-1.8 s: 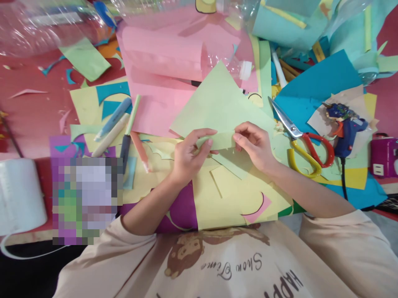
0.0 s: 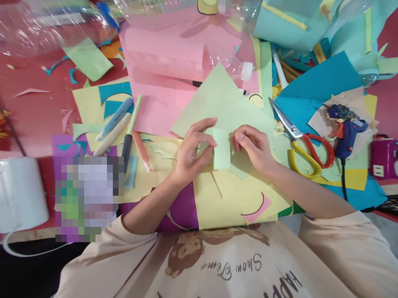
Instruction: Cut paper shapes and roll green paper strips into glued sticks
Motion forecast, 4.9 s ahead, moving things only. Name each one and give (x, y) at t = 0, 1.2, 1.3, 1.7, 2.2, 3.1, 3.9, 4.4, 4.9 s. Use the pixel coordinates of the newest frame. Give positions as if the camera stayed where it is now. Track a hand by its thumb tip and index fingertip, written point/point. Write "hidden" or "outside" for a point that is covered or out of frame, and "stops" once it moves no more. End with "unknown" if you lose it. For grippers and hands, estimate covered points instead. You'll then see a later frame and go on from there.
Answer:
light green paper strip: (221, 149) (221, 152) (221, 152) (215, 142) (216, 151) (216, 145) (220, 152) stops
large light green paper sheet: (222, 115) (222, 115) (222, 115) (222, 115) (227, 131) (228, 162) stops
scissors with red and yellow handles: (299, 137) (299, 137) (299, 137) (299, 137) (299, 137) (300, 137) (318, 140) (296, 168) (278, 182)
left hand: (213, 146)/(215, 147) (227, 151)/(231, 157) (227, 154)/(230, 160) (215, 143)/(227, 148) (216, 154)/(227, 162) (220, 144)/(229, 145) (221, 143)/(230, 158) (221, 143)/(231, 156) (228, 148)/(230, 159)
right hand: (236, 133)/(236, 145) (232, 145)/(235, 150) (232, 148)/(234, 153) (230, 157)/(225, 151) (246, 177)/(237, 175) (302, 158)/(314, 140) (320, 156)/(322, 135) (365, 208)/(279, 168) (283, 199)/(266, 178)

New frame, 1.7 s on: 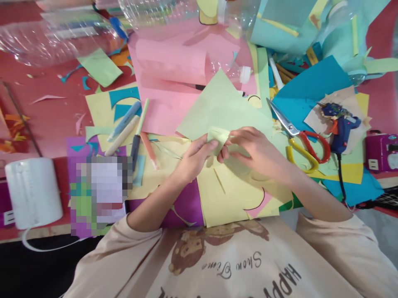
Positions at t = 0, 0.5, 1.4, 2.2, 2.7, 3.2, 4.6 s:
light green paper strip: (217, 139) (219, 147) (218, 143) (222, 149) stops
large light green paper sheet: (225, 120) (229, 128) (231, 156) stops
scissors with red and yellow handles: (296, 135) (296, 135) (297, 134) (313, 136) (290, 159) (276, 173) (266, 173)
left hand: (218, 140)/(228, 145) (219, 149)/(229, 157) (222, 141)/(230, 142) (223, 140)/(231, 154) (223, 140)/(232, 152) (229, 145)/(231, 155) (231, 148)/(232, 159)
right hand: (231, 154)/(227, 148) (247, 172)/(238, 170) (300, 154)/(311, 136) (316, 151)/(318, 131) (351, 189)/(277, 162) (282, 189)/(265, 172) (270, 188)/(258, 172)

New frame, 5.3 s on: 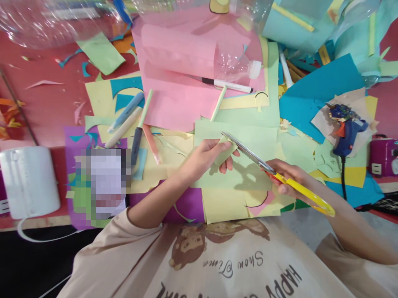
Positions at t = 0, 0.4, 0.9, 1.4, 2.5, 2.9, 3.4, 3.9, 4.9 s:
light green paper strip: (226, 147) (225, 147) (224, 147) (224, 147) (226, 141) (238, 129) (241, 123) (225, 143) (217, 120)
scissors with red and yellow handles: (272, 172) (272, 172) (270, 172) (282, 160) (297, 129) stops
left hand: (232, 142)/(238, 156) (229, 139)/(237, 156) (228, 138)/(236, 156) (229, 137)/(237, 151) (226, 134)/(238, 128) (224, 135)/(226, 125) (221, 130)/(227, 126) (218, 130)/(223, 123) (213, 132)/(211, 107)
right hand: (274, 189)/(261, 172) (274, 188)/(260, 173) (271, 190)/(259, 172) (274, 173)/(272, 160) (226, 148)/(232, 152) (239, 133)/(246, 145) (245, 129)/(242, 144) (243, 142)/(230, 141) (238, 146)/(226, 154)

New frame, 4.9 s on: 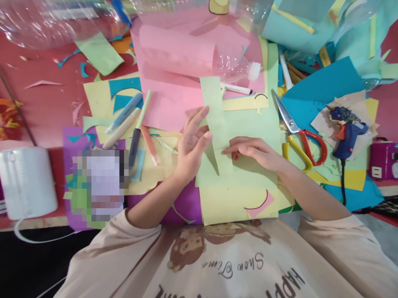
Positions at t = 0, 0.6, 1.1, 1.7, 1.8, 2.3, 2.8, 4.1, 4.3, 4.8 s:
light green paper strip: (215, 123) (222, 138) (219, 143) (222, 150) (221, 151) (222, 156) (220, 158) (225, 161) stops
scissors with red and yellow handles: (296, 132) (296, 132) (296, 132) (296, 132) (296, 132) (296, 132) (319, 153) (274, 161) stops
left hand: (211, 135)/(210, 110) (222, 138)/(221, 121) (222, 139)/(217, 119) (223, 149)/(221, 124) (221, 151)/(220, 125) (221, 153)/(222, 130) (218, 154)/(221, 130) (220, 163)/(232, 139) stops
right hand: (237, 149)/(225, 156) (234, 159)/(238, 171) (235, 156)/(243, 166) (245, 143)/(242, 143) (259, 147)/(255, 137) (292, 150)/(302, 125) (317, 171)/(315, 147) (272, 179)/(273, 160) stops

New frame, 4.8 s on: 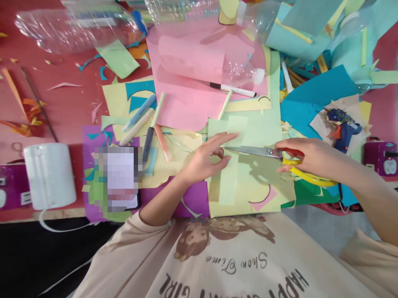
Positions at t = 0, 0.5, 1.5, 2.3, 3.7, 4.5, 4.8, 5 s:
light green paper strip: (231, 157) (226, 132) (221, 124) (219, 120) (222, 136) stops
short light green paper piece: hidden (227, 170) (232, 167) (245, 148) (239, 139) stops
scissors with red and yellow handles: (277, 154) (285, 149) (307, 137) stops
left hand: (227, 157)/(237, 134) (222, 151)/(230, 128) (218, 148)/(223, 122) (223, 143)/(221, 124) (225, 149)/(233, 140) stops
right hand: (276, 170)/(275, 154) (282, 161)/(285, 151) (255, 120)/(247, 109) (244, 151)/(253, 157) (241, 144)/(237, 133) (241, 142)/(233, 135) (240, 143)/(232, 136) (239, 145)/(231, 136)

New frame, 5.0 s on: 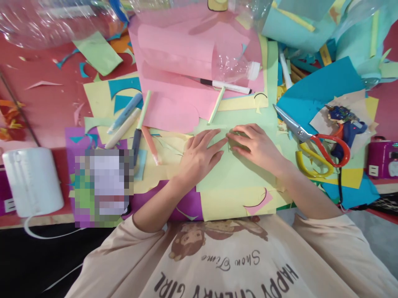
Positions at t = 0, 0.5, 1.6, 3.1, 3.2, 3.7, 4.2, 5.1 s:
white marker with black cap: (225, 86) (225, 86) (225, 86) (225, 86) (225, 86) (226, 85) (263, 88) (267, 119)
left hand: (220, 151)/(227, 140) (221, 150)/(227, 139) (220, 150)/(228, 141) (231, 172)/(234, 151) (231, 171)/(234, 151) (231, 165)/(234, 152) (235, 168)/(236, 150) (234, 167)/(238, 150)
right hand: (234, 147)/(226, 137) (233, 147)/(226, 138) (232, 148)/(227, 136) (242, 148)/(228, 140) (242, 149)/(229, 140) (234, 92)/(223, 90) (266, 104)/(262, 90) (255, 117)/(251, 114)

